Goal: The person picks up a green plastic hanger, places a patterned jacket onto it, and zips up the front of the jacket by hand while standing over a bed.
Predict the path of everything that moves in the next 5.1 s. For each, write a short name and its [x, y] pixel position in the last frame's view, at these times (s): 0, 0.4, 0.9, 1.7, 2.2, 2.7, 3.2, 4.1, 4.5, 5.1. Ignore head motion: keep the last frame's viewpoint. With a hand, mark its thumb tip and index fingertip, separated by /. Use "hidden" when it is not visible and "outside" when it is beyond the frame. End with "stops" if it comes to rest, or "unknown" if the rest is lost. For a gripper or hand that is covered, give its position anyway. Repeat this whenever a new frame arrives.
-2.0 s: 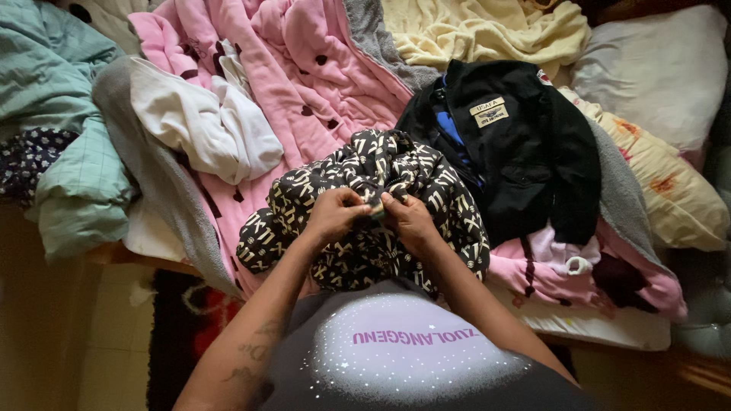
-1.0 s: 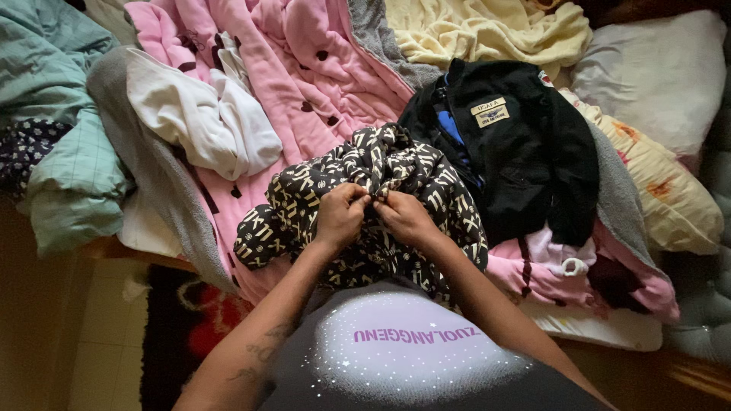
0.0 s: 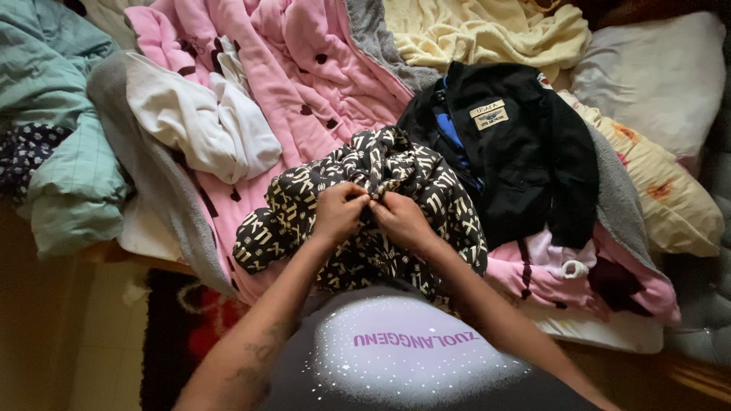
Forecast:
black and cream patterned jacket: [368, 209] [366, 212] [368, 214] [366, 216] [363, 218] [363, 218] [362, 220] [361, 216] [362, 214] [359, 222]
left hand: [364, 197]/[364, 194] [349, 222]/[351, 220] [342, 222]/[338, 229] [334, 185]/[331, 181] [335, 187]/[336, 186] [345, 197]/[340, 194] [334, 212]/[341, 210] [292, 212]/[293, 212] [280, 206]/[279, 203] [242, 200]/[242, 192]
right hand: [374, 204]/[376, 212] [400, 181]/[397, 194] [401, 199]/[403, 196] [410, 209]/[406, 206] [403, 212]/[402, 208] [402, 215]/[398, 211] [399, 217]/[399, 217] [419, 218]/[431, 230] [437, 221]/[441, 218] [461, 222]/[463, 220]

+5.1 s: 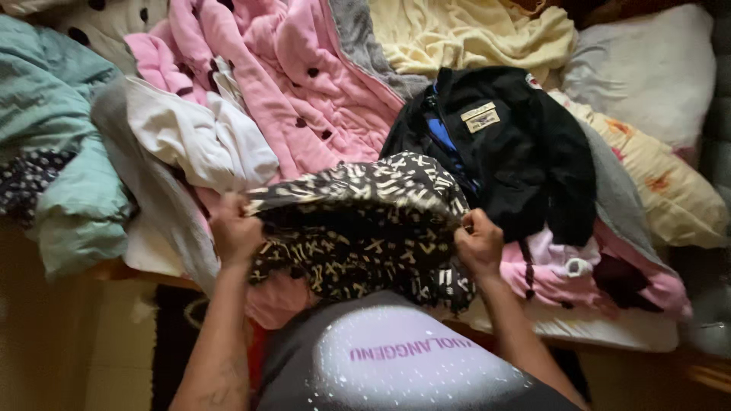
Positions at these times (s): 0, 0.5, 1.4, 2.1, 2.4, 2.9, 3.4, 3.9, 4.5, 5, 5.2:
black and cream patterned jacket: [359, 228] [361, 229] [367, 218] [364, 211] [366, 211] [364, 209] [364, 210] [364, 212] [363, 216] stops
left hand: [244, 211]/[242, 204] [282, 194]/[272, 195] [313, 177]/[298, 174] [351, 218]/[342, 228] [354, 225]/[345, 238] [341, 223]/[331, 214] [354, 234]/[351, 215] [351, 219]/[346, 225] [348, 225]/[339, 220] [350, 227]/[342, 215] [347, 231]/[346, 216]
right hand: [462, 225]/[464, 222] [437, 204]/[442, 203] [432, 207]/[431, 208] [400, 231]/[397, 233] [387, 224]/[382, 232] [371, 216]/[368, 224] [358, 216]/[361, 219] [360, 223]/[363, 225] [360, 223]/[365, 225] [360, 228]/[367, 237] [362, 231]/[371, 239]

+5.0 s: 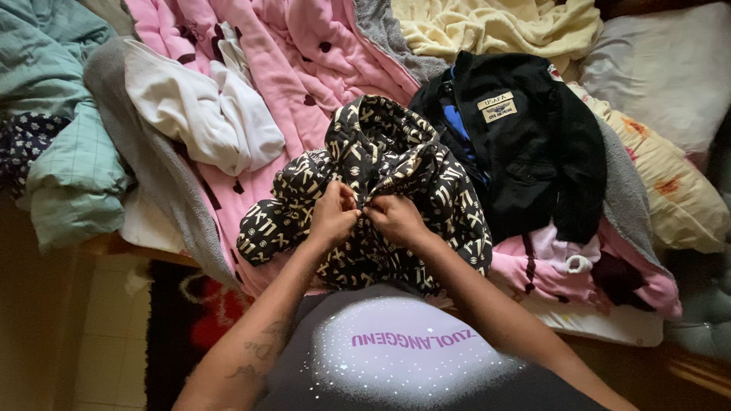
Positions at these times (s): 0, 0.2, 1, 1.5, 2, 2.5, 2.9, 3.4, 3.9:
black and cream patterned jacket: [369, 200] [369, 200] [370, 195] [372, 201] [373, 199] [386, 196] [378, 201] [371, 206] [371, 207]
left hand: [356, 209]/[349, 196] [353, 213]/[352, 197] [350, 198]/[339, 186] [359, 217]/[351, 206] [345, 209]/[341, 203] [363, 155]/[367, 145] [360, 174]/[355, 167] [351, 182]/[354, 175] [351, 189]/[347, 186]
right hand: [366, 210]/[372, 220] [368, 213]/[376, 222] [360, 227]/[368, 209] [376, 210]/[393, 200] [392, 206]/[389, 211] [391, 212]/[388, 217] [396, 212]/[393, 213] [383, 202]/[386, 207] [360, 206]/[370, 214]

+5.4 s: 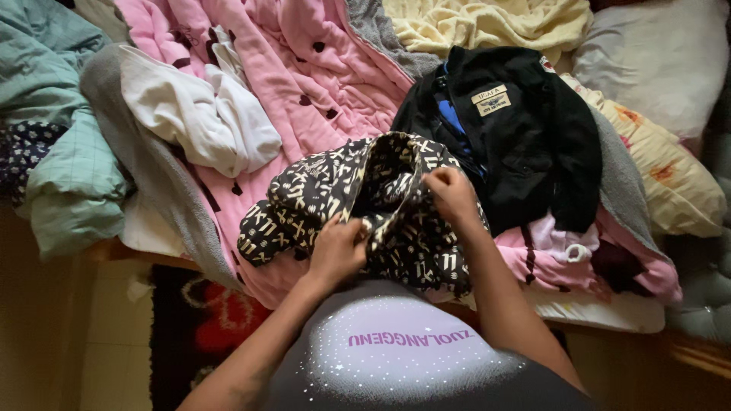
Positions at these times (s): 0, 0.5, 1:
left hand: [360, 237]/[362, 236] [352, 280]/[344, 273] [348, 251]/[337, 245]
right hand: [421, 180]/[420, 185] [394, 227]/[386, 228] [374, 257]/[367, 246]

